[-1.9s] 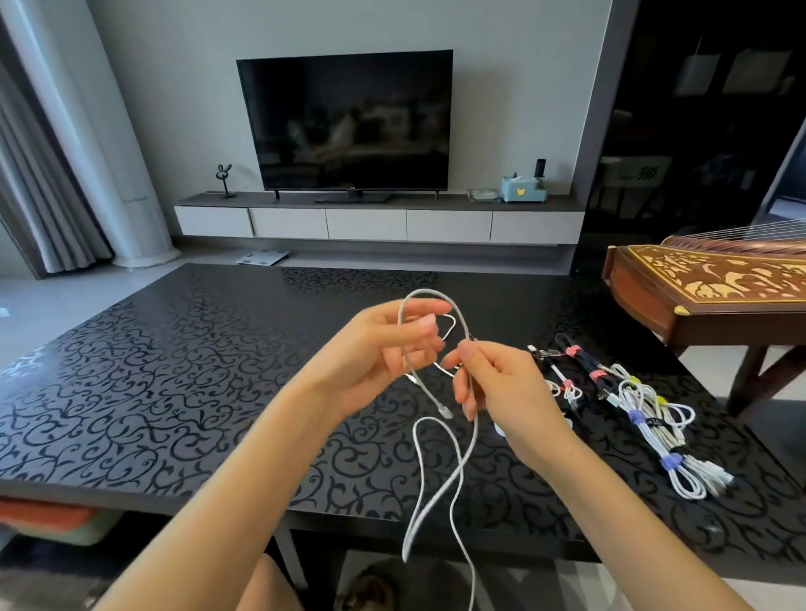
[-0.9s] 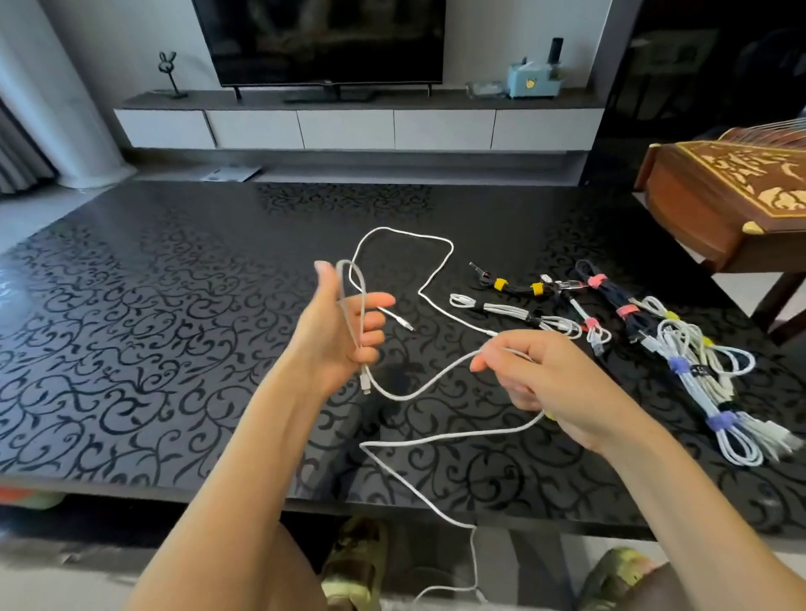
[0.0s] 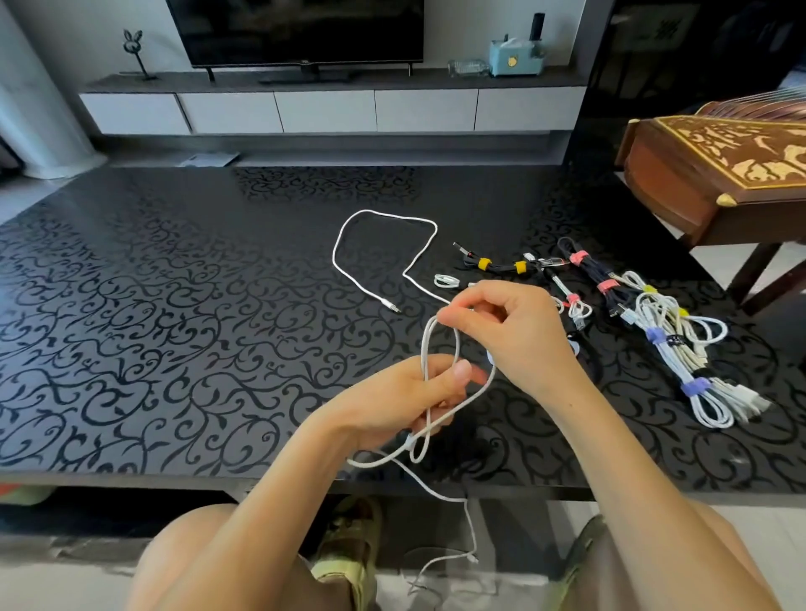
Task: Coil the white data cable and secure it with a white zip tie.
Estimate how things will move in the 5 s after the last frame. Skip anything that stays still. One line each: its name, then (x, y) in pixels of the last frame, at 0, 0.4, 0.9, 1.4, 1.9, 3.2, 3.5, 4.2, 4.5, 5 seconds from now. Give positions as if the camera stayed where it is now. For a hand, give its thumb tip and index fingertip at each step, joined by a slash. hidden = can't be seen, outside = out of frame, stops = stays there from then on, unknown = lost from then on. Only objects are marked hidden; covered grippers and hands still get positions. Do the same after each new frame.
white data cable: (431, 397) (436, 377) (342, 317) (252, 276) (407, 370) (290, 299) (231, 262) (426, 379) (426, 377) (423, 356)
left hand: (478, 360)/(490, 386) (464, 347)/(468, 368) (315, 255)/(344, 260) (254, 239)/(246, 257) (462, 343)/(459, 371) (283, 250)/(300, 272) (241, 253)/(245, 276) (465, 372)/(459, 398) (440, 344)/(457, 386) (426, 312)/(449, 339)
right hand: (437, 312)/(446, 321) (457, 290)/(446, 296) (387, 388)/(378, 370) (429, 380)/(426, 396) (438, 303)/(431, 312) (410, 417)/(394, 414) (444, 404)/(442, 427) (458, 294)/(476, 320) (453, 302)/(461, 334) (461, 313)/(453, 322)

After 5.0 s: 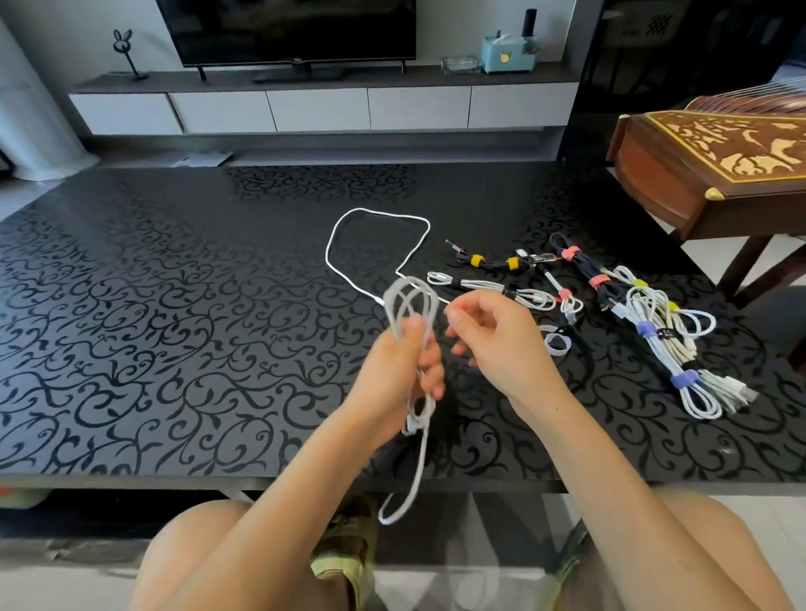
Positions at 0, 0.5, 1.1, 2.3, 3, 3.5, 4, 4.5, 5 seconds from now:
white data cable: (414, 353) (322, 310) (332, 309) (421, 387) (430, 395) (429, 395) (429, 413) (448, 402) (446, 400)
left hand: (418, 309)/(440, 335) (300, 259)/(311, 286) (370, 287)/(343, 323) (460, 377)/(479, 385) (469, 349)/(466, 408) (485, 364)/(477, 397) (493, 400)/(463, 409) (450, 329)/(482, 427) (475, 342)/(440, 407)
right hand: (452, 309)/(445, 318) (363, 440)/(344, 432) (432, 364)/(421, 376) (456, 327)/(465, 351) (460, 323)/(462, 349) (460, 354)/(462, 372) (439, 382)/(456, 365) (482, 345)/(499, 335) (469, 348)/(440, 342)

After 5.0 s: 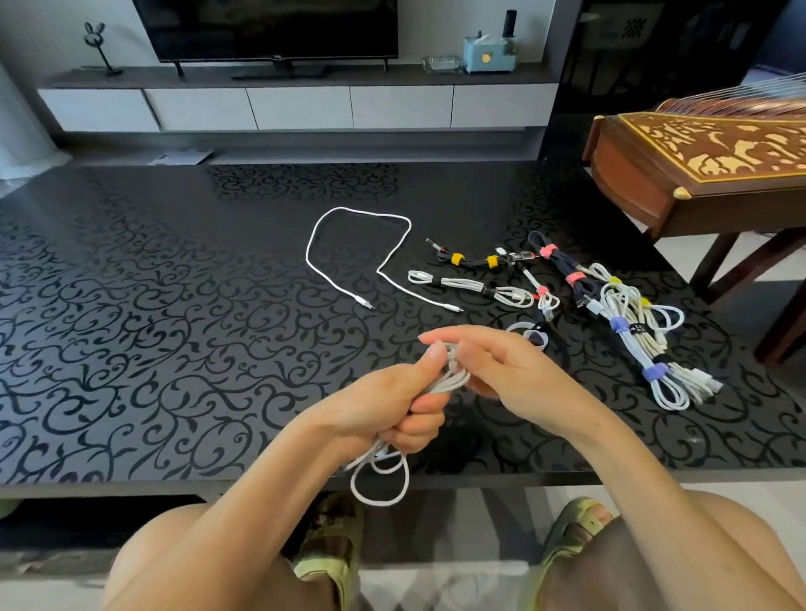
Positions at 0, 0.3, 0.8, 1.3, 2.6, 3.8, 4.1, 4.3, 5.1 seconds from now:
white data cable: (422, 397) (429, 407) (387, 349) (399, 339) (349, 370) (444, 346) (409, 318) (413, 322) (446, 369)
white hook-and-loop cable tie: (469, 339) (469, 339) (469, 339) (441, 322) (430, 310) (445, 311) (432, 333) (435, 331) (470, 347)
left hand: (450, 339)/(417, 404) (445, 342)/(442, 419) (374, 287)/(392, 319) (430, 294)/(424, 334) (400, 343)/(367, 352) (448, 311)/(448, 333) (401, 288)/(413, 311) (405, 296)/(419, 310) (453, 328)/(466, 339)
right hand: (444, 345)/(417, 340) (451, 377)/(446, 373) (496, 324)/(491, 329) (448, 317)/(452, 339) (488, 308)/(487, 336) (456, 344)/(439, 338) (446, 348)/(441, 337) (448, 338)/(445, 343) (475, 318)/(459, 290)

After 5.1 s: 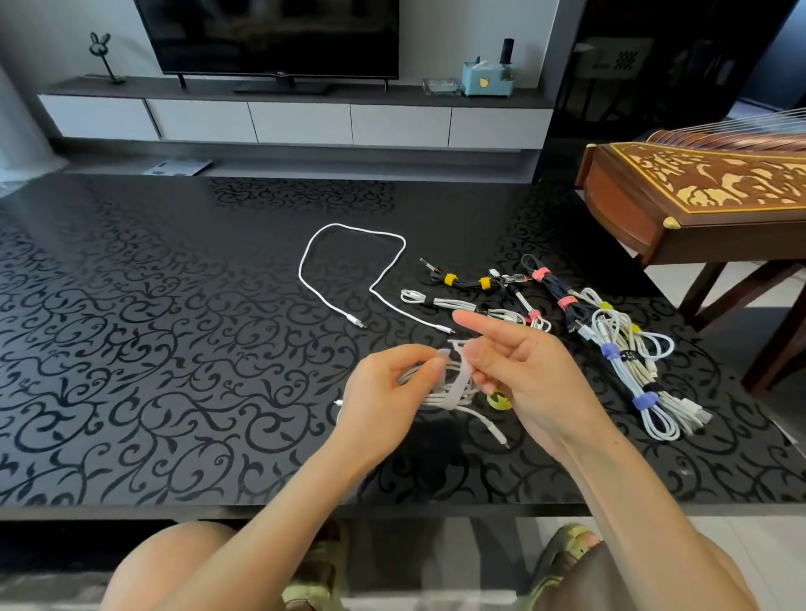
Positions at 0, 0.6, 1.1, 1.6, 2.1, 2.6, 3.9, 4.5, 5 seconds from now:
white data cable: (435, 396) (433, 413) (377, 411) (433, 381) (418, 407) (413, 426) (438, 351) (407, 387) (470, 435)
white hook-and-loop cable tie: (460, 375) (447, 391) (470, 382) (442, 358) (443, 366) (458, 372) (462, 383) (447, 372) (483, 420)
left hand: (443, 354)/(456, 366) (441, 363)/(453, 376) (452, 400)/(454, 396) (443, 364)/(450, 392) (437, 373)/(446, 400) (438, 374)/(433, 397) (437, 344)/(431, 371) (417, 352)/(400, 352) (476, 426)/(453, 422)
right hand: (465, 346)/(449, 316) (440, 357)/(435, 359) (465, 337)/(466, 358) (450, 361)/(458, 382) (454, 390)/(438, 388) (483, 393)/(443, 379) (478, 408)/(422, 386) (468, 400)/(462, 410) (474, 380)/(467, 392)

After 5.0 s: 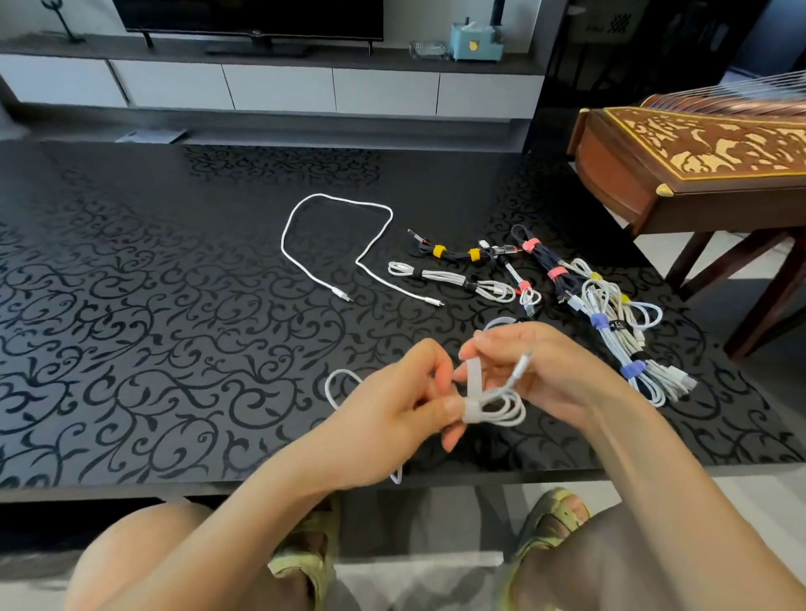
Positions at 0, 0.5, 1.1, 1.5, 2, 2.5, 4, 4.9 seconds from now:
white data cable: (460, 407) (390, 474) (398, 383) (440, 366) (455, 447) (416, 429) (386, 324) (409, 333)
white hook-and-loop cable tie: (474, 392) (446, 416) (431, 362) (439, 369) (460, 441) (437, 425) (386, 369) hidden
white hook-and-loop cable tie: (500, 322) (500, 322) (500, 322) (500, 322) (500, 322) (500, 322) (481, 323) (440, 330)
left hand: (466, 398)/(443, 395) (444, 425)/(440, 421) (426, 342)/(388, 355) (433, 355)/(400, 359) (465, 444)/(437, 437) (431, 410)/(416, 399) (406, 286)/(402, 316) (438, 344)/(443, 348)
right hand: (464, 352)/(457, 364) (424, 405)/(437, 412) (441, 383)/(443, 394) (468, 339)/(446, 386) (452, 432)/(444, 441) (441, 434)/(467, 451) (490, 324)/(491, 343) (432, 350)/(462, 370)

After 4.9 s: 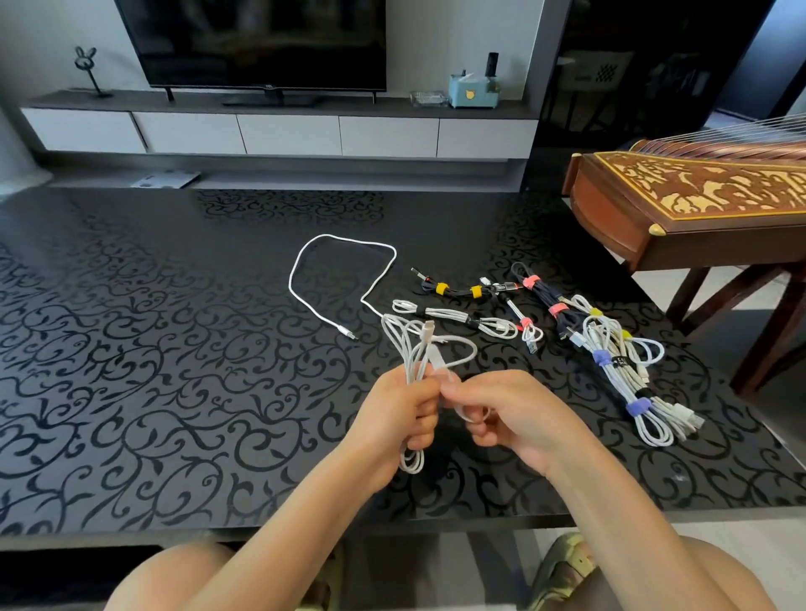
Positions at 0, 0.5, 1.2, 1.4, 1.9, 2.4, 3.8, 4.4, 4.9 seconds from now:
white data cable: (413, 372) (398, 378) (369, 379) (364, 385) (431, 394) (459, 429) (451, 413) (429, 397) (434, 405)
white hook-and-loop cable tie: hidden hidden (368, 421) (364, 420) hidden hidden hidden (413, 429) (418, 442)
white hook-and-loop cable tie: (443, 372) (460, 374) (415, 373) (418, 385) (439, 380) (461, 413) (464, 387) (465, 372) (461, 383)
left hand: (443, 382)/(447, 387) (396, 352)/(438, 397) (385, 365)/(397, 368) (383, 377)/(388, 375) (417, 368)/(409, 398) (457, 397)/(466, 397) (452, 403)/(444, 407) (444, 384)/(434, 377) (447, 400)/(464, 414)
right hand: (437, 388)/(466, 409) (461, 389)/(475, 407) (458, 378)/(438, 369) (438, 402)/(434, 383) (449, 379)/(428, 365) (457, 374)/(452, 373) (480, 353)/(470, 364) (488, 405)/(475, 376) (497, 415)/(495, 400)

